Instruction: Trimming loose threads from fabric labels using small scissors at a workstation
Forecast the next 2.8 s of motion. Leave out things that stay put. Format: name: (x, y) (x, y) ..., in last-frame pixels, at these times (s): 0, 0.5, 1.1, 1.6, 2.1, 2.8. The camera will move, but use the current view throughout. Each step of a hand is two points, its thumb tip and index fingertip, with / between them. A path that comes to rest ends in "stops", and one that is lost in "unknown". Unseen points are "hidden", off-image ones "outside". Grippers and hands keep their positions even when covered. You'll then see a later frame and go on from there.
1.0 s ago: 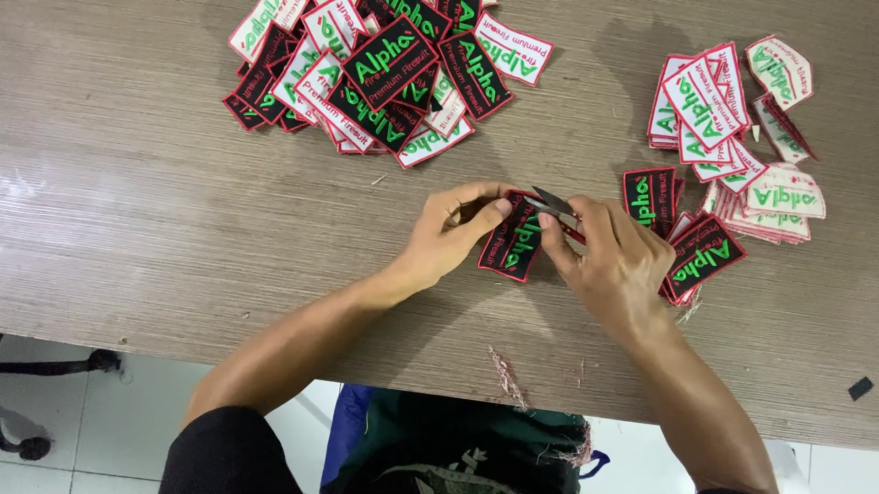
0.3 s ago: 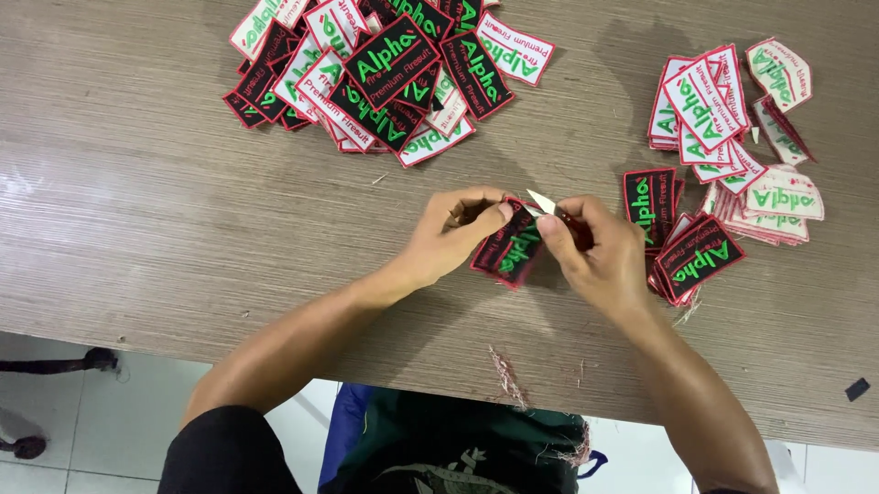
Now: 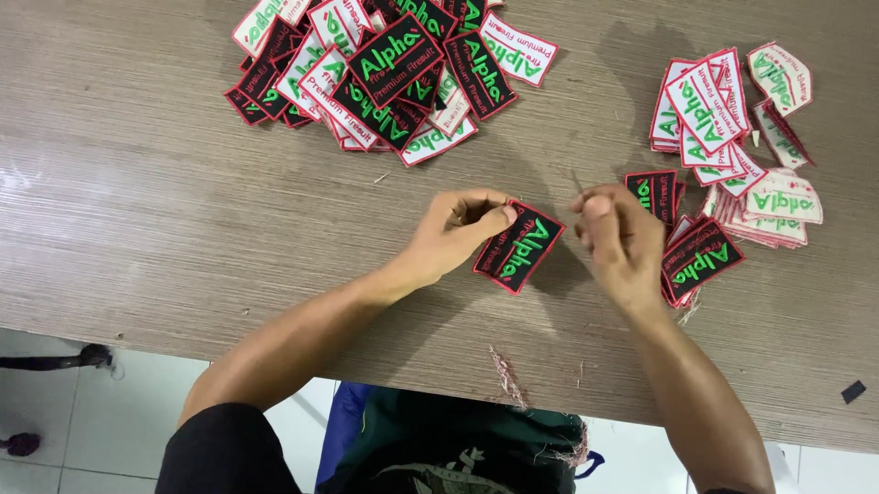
black Alpha fabric label with red border: (519, 247) (511, 250) (511, 247) (533, 225) (529, 228) (522, 222)
small red-handled thread snips: (584, 200) (565, 225) (578, 221) (595, 207) (579, 210) (585, 214)
left hand: (513, 210)/(521, 212) (516, 213)/(525, 210) (493, 177)/(509, 178) (519, 230)/(526, 211) (526, 225)/(532, 190) (482, 179)/(524, 202)
right hand: (599, 194)/(571, 210) (548, 221)/(571, 222) (553, 223)/(548, 228) (575, 197)/(576, 205) (557, 214)/(591, 199) (558, 206)/(564, 219)

